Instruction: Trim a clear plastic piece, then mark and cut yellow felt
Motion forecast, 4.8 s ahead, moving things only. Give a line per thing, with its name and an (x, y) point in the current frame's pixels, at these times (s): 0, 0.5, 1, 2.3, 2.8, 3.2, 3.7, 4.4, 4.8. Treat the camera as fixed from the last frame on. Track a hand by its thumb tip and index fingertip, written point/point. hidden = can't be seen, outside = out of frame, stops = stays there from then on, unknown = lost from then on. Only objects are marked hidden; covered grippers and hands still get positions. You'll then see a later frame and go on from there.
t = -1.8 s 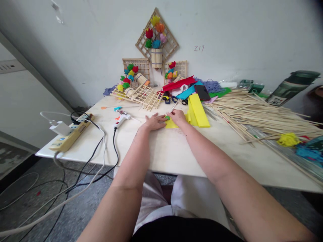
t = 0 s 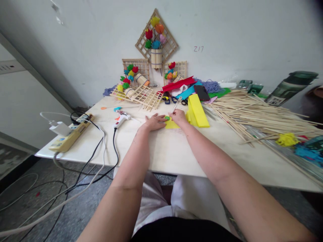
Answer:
left hand: (167, 125)/(169, 120) (166, 125)/(169, 120) (168, 123)/(169, 120) (164, 114)/(166, 116) (165, 121)/(166, 124) stops

